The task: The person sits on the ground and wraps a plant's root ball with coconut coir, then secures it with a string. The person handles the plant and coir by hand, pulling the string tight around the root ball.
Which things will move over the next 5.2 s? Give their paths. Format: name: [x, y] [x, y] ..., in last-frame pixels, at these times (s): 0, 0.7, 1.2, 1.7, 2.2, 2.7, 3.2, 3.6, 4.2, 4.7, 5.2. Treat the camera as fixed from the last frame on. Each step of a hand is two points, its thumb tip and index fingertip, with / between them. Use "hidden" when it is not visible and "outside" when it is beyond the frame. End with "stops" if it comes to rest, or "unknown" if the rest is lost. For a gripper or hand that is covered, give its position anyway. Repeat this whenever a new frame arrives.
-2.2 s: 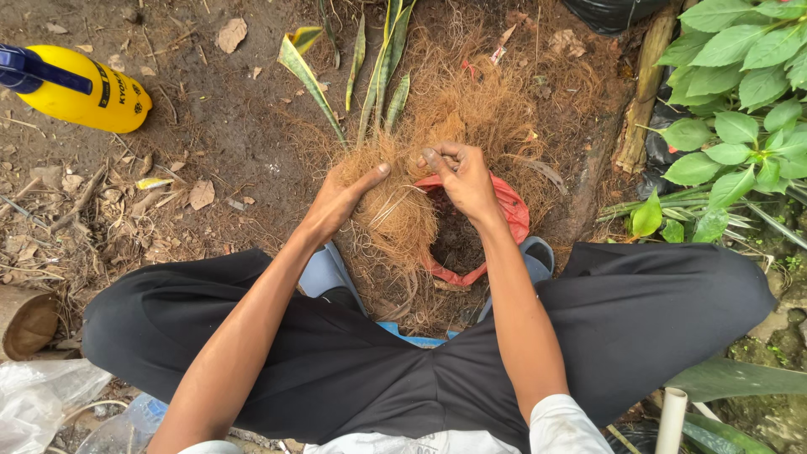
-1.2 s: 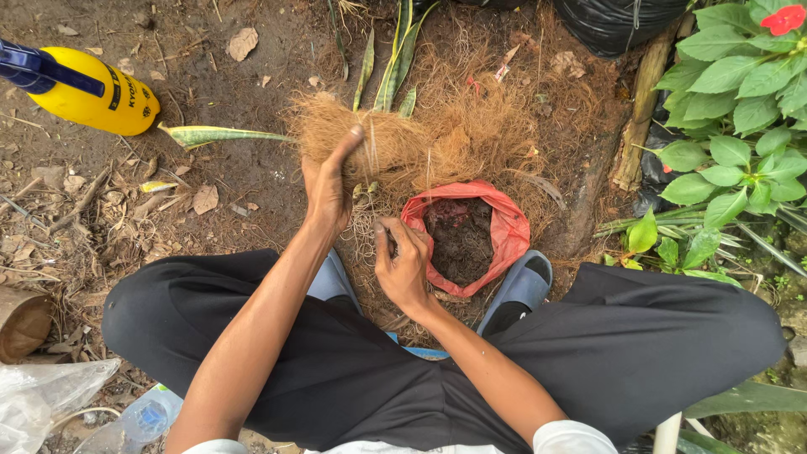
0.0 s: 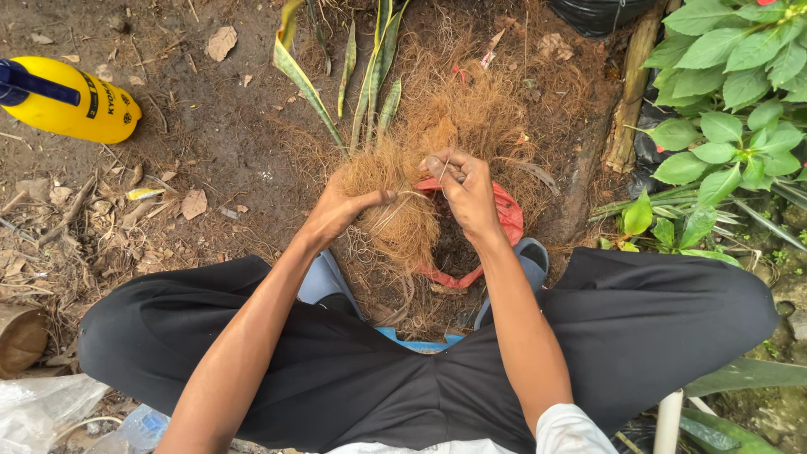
snake plant with coir-wrapped root ball: [391, 202] [374, 188] [374, 176] [342, 148] [382, 192] [405, 208] [360, 194] [360, 216] stops
thin pale string: [397, 202] [369, 187] [381, 185] [345, 167] [396, 171] [406, 210] [372, 193] [363, 221] stops
left hand: [390, 199]/[370, 163] [359, 165]/[369, 163] [374, 166]/[363, 150] [333, 142]/[338, 138] [368, 195]/[354, 143] [406, 221]/[388, 164] [367, 202]/[322, 162] [365, 228]/[343, 201] [370, 233]/[354, 204] [362, 221]/[361, 216] [360, 221]/[358, 220]
right hand: [430, 161]/[424, 168] [416, 179]/[411, 181] [383, 207]/[382, 204] [367, 221]/[360, 227] [427, 182]/[422, 176] [430, 174]/[435, 182] [383, 181]/[384, 185] [374, 209]/[377, 210] [377, 216]/[379, 213] [378, 212]/[377, 214] [375, 224]/[376, 218]

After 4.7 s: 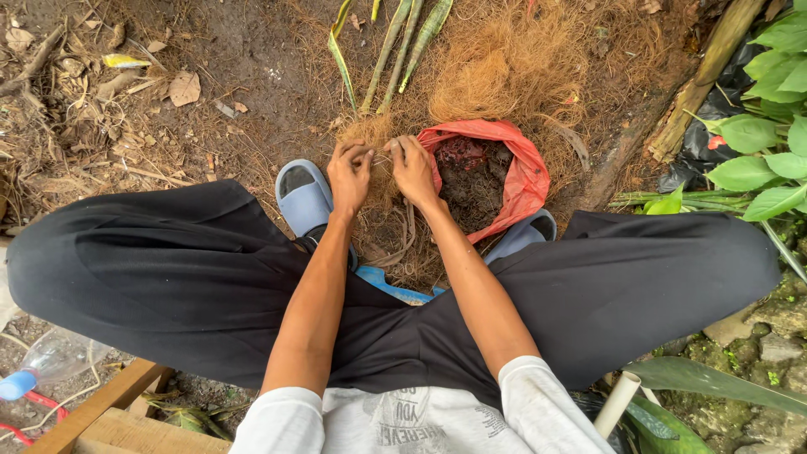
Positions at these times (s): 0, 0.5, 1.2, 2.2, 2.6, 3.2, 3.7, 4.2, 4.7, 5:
left hand: [371, 154]/[372, 147] [369, 153]/[367, 151] [369, 159]/[370, 155] [375, 160]/[365, 155] [371, 159]/[369, 150] [370, 160]/[366, 156] [370, 161]/[366, 160] [369, 159]/[365, 160] [365, 163]/[357, 163] [363, 163]/[358, 169]
right hand: [391, 148]/[389, 150] [385, 160]/[387, 153] [388, 155]/[381, 138] [383, 166]/[379, 141] [386, 165]/[383, 142] [383, 166]/[386, 140] [381, 169]/[385, 142] [379, 170]/[379, 147] [390, 156]/[390, 150] [392, 157]/[393, 151]

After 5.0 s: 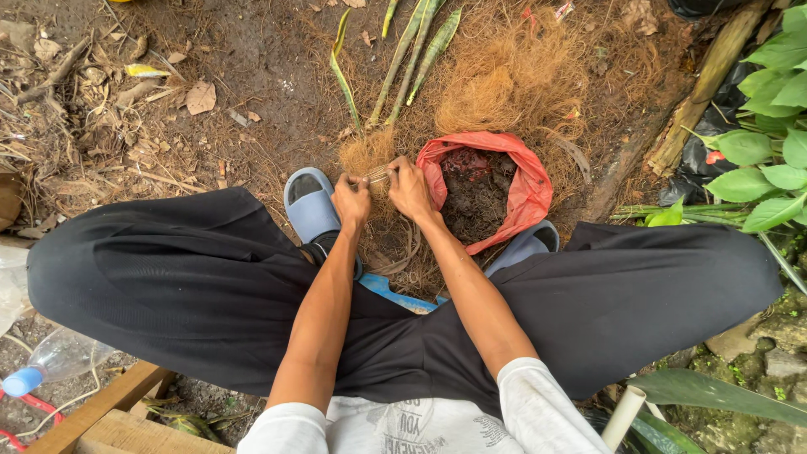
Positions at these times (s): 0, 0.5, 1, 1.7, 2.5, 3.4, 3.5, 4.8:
snake plant with coir-wrapped root ball: [373, 166] [377, 168] [372, 167] [373, 150] [387, 135] [357, 134] [376, 133] [392, 145]
thin pale string: [377, 175] [377, 173] [373, 175] [375, 157] [378, 135] [345, 154] [368, 151] [390, 155]
left hand: [364, 177]/[359, 183] [356, 178]/[349, 180] [381, 172]/[344, 171] [363, 161]/[350, 147] [297, 143]/[306, 130] [311, 140]/[334, 122] [328, 148]/[346, 132] [358, 146]/[361, 126]
right hand: [393, 171]/[394, 166] [398, 168]/[399, 163] [389, 170]/[396, 160] [386, 165]/[410, 119] [391, 144]/[433, 118] [335, 168]/[372, 119] [348, 159]/[389, 115] [408, 144]/[411, 133]

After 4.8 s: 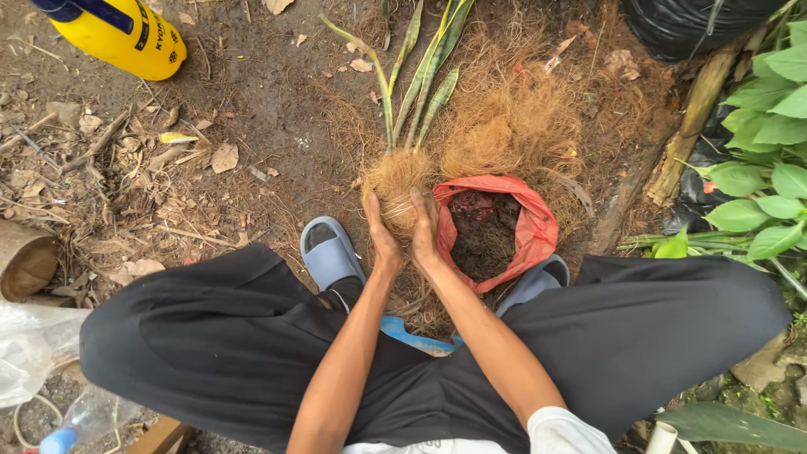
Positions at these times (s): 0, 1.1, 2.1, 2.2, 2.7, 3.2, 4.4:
snake plant with coir-wrapped root ball: [400, 193] [296, 38] [619, 136] stops
thin pale string: [398, 203] [324, 108] [396, 129] stops
snake plant leaf cutting: [409, 40] [409, 40] [405, 76] [428, 72] [478, 102] [510, 106] [543, 97]
left hand: [369, 196]/[370, 177] [349, 122]/[334, 94] [420, 108]/[427, 102] [439, 111]/[446, 107] [499, 151]/[497, 142] [530, 161]/[529, 152] [559, 154]/[560, 141]
right hand: [415, 193]/[417, 181] [376, 101]/[382, 99] [429, 151]/[430, 134] [456, 156]/[465, 130] [519, 182]/[531, 144] [550, 190]/[562, 171] [564, 193]/[569, 175]

